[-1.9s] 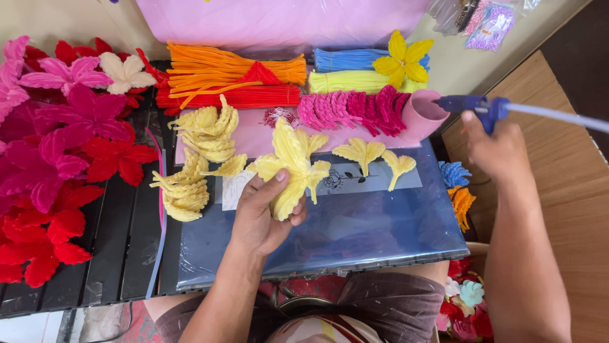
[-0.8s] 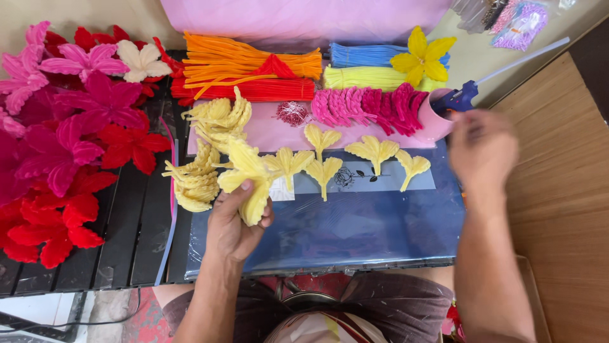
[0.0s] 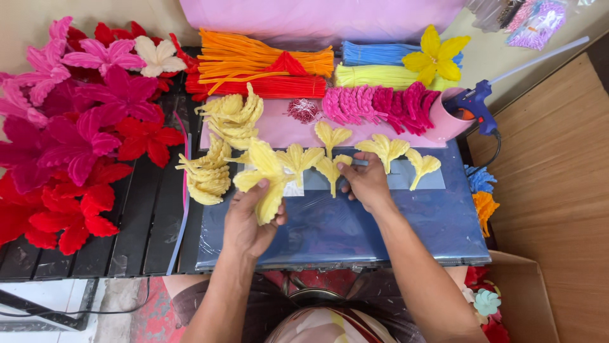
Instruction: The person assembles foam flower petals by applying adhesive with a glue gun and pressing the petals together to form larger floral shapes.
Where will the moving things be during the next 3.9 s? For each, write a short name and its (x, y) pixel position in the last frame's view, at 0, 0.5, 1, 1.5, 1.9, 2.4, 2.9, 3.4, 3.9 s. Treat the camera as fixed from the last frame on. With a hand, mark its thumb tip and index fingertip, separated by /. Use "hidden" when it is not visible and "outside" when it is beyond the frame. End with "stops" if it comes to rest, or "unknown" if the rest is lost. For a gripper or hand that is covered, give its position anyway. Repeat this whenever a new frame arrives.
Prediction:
pale yellow three-petal piece: (266, 177) (289, 177) (305, 172) (318, 169) (317, 169) (322, 170) (324, 170) stops
pale yellow two-petal piece: (332, 170) (362, 181) (368, 167) (363, 164) (368, 161) stops
left hand: (267, 181)/(269, 184) (291, 182)/(293, 181) (308, 173)/(311, 180) (320, 166)/(322, 174) (320, 166)/(322, 173) (325, 166)/(327, 173) (327, 167)/(328, 173) (328, 167)/(330, 173) (338, 175)/(336, 175)
right hand: (341, 164)/(355, 158) (360, 195)/(364, 194) (364, 172)/(365, 178) (358, 168)/(365, 173) (373, 165)/(375, 166) (365, 166)/(368, 166) stops

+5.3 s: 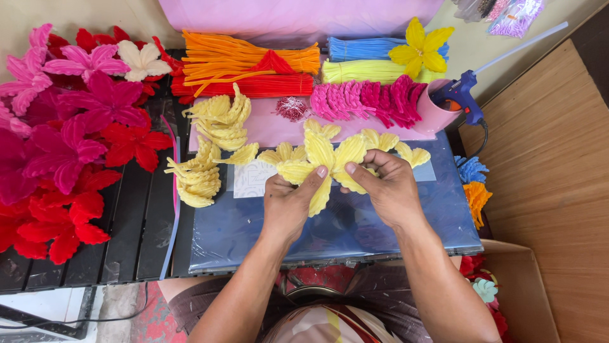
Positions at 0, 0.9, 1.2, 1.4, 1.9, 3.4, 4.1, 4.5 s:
pale yellow three-petal piece: (314, 170) (316, 227) (322, 243) (322, 245) (324, 243) (316, 191) stops
pale yellow two-petal piece: (349, 164) (365, 228) (373, 246) (376, 249) (377, 249) (350, 187) stops
left hand: (317, 174)/(316, 177) (321, 216)/(332, 218) (318, 232)/(338, 238) (322, 246)/(340, 235) (328, 241)/(342, 235) (322, 187)/(314, 197) stops
right hand: (346, 166)/(349, 167) (354, 221)/(357, 222) (358, 243)/(366, 239) (366, 252)/(369, 237) (368, 252)/(370, 238) (349, 190)/(348, 186) stops

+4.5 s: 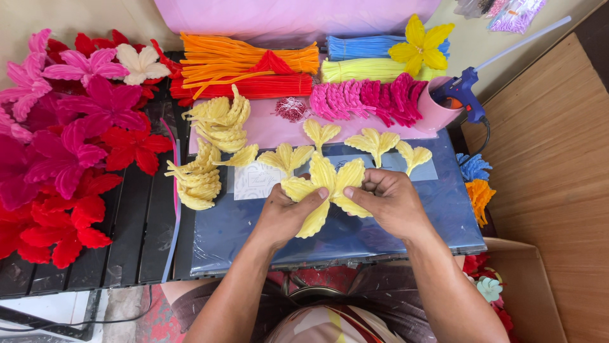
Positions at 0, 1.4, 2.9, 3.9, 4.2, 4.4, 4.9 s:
pale yellow three-petal piece: (316, 191) (316, 192) (317, 192) (316, 193) (321, 182) (319, 174) (287, 118)
pale yellow two-petal piece: (349, 188) (348, 189) (349, 188) (348, 190) (353, 187) (351, 184) (316, 129)
left hand: (324, 186)/(316, 195) (327, 186)/(323, 195) (330, 186)/(325, 195) (327, 188)/(324, 194) (286, 174)/(301, 188) (310, 201)/(308, 186) (291, 150)/(293, 149)
right hand: (351, 191)/(350, 188) (347, 191)/(346, 189) (348, 191)/(349, 189) (348, 194)/(350, 193) (348, 183)/(349, 184) (348, 177)/(347, 180) (351, 177)/(339, 181)

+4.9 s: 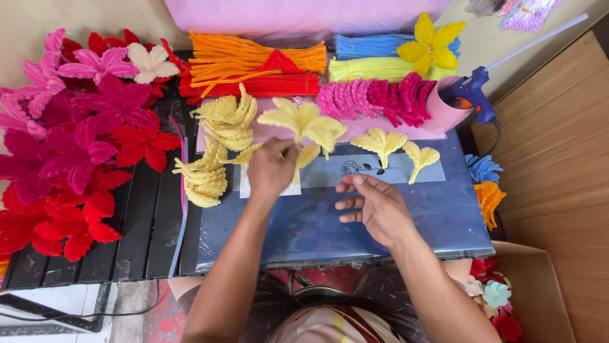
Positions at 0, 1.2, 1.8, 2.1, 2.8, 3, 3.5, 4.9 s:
blue hot glue gun: (473, 91) (473, 91) (473, 91) (473, 91) (473, 91) (473, 91) (473, 91) (452, 197)
pale yellow two-petal piece: (322, 129) (305, 120) stops
pale yellow three-petal piece: (304, 159) (309, 196) (329, 199) (336, 198) (347, 201) (345, 204) (307, 215) (363, 162)
left hand: (297, 149)/(298, 148) (315, 186)/(316, 193) (335, 205)/(339, 202) (333, 203)/(341, 201) (336, 212)/(342, 207) (334, 209)/(341, 205) (314, 208)/(319, 206) (349, 172)/(356, 178)
right hand: (356, 177)/(344, 180) (331, 201)/(331, 193) (352, 213)/(342, 202) (355, 210)/(353, 201) (360, 214)/(361, 224) (361, 213)/(358, 220) (483, 88)/(506, 77) (453, 213)/(423, 208)

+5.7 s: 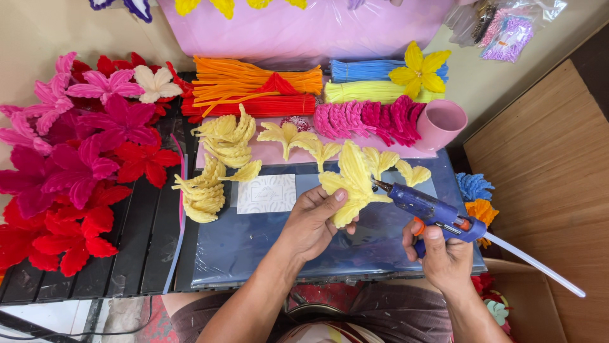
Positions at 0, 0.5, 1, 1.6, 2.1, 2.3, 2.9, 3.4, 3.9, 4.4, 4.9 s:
blue hot glue gun: (434, 213) (432, 215) (431, 217) (500, 116) (454, 110) (460, 115) stops
pale yellow three-petal piece: (349, 184) (345, 180) (343, 177) (302, 169) (265, 184) (245, 193) (262, 198) (272, 190) (307, 182) (318, 184) (305, 167)
pale yellow two-petal piece: (322, 152) (322, 152) (322, 152) (322, 152) (322, 152) (322, 152) (318, 160) (366, 200) (378, 183) (371, 182) (356, 200)
left hand: (344, 194)/(351, 194) (340, 190)/(348, 189) (337, 187)/(343, 188) (296, 181)/(305, 181) (260, 195)/(272, 192) (240, 201)/(251, 191) (253, 206)/(266, 198) (278, 198)/(285, 195) (310, 189)/(312, 194) (319, 195)/(317, 202) (313, 173)/(319, 187)
right hand: (433, 229)/(414, 231) (430, 232)/(416, 237) (427, 231)/(415, 240) (489, 125)/(491, 147) (450, 116)/(467, 120) (466, 116)/(488, 113) (330, 158)/(329, 153) (369, 207)/(374, 198) (380, 181)/(376, 183) (372, 181)/(370, 185) (358, 200)/(354, 196)

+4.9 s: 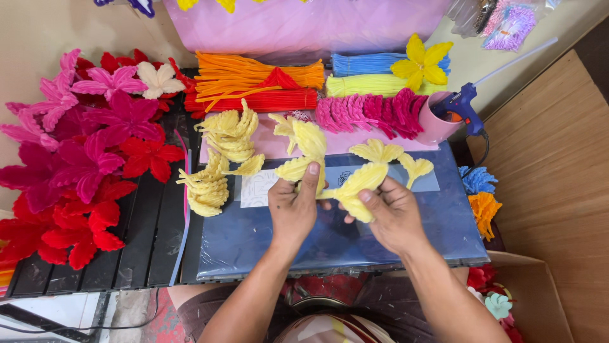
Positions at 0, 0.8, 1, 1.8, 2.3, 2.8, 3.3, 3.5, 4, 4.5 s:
pale yellow three-petal piece: (306, 158) (305, 167) (319, 174) (324, 176) (323, 176) (326, 176) (327, 176) (327, 174) (324, 175) (322, 177)
pale yellow two-petal piece: (358, 190) (383, 181) (377, 173) (370, 170) (368, 170) (368, 170) (370, 170) (369, 169) (360, 169) (354, 172)
left hand: (314, 165)/(321, 179) (309, 171)/(313, 184) (317, 180)/(319, 191) (319, 185)/(320, 194) (323, 183)/(325, 192) (330, 182)/(331, 192) stops
right hand: (360, 191)/(356, 187) (380, 181)/(376, 180) (373, 173)/(369, 171) (365, 173)/(363, 171) (369, 170)/(364, 167) (367, 170)/(364, 166) (368, 170)/(366, 170) (368, 171)/(365, 171) (360, 170)/(359, 169) (360, 173)/(359, 172)

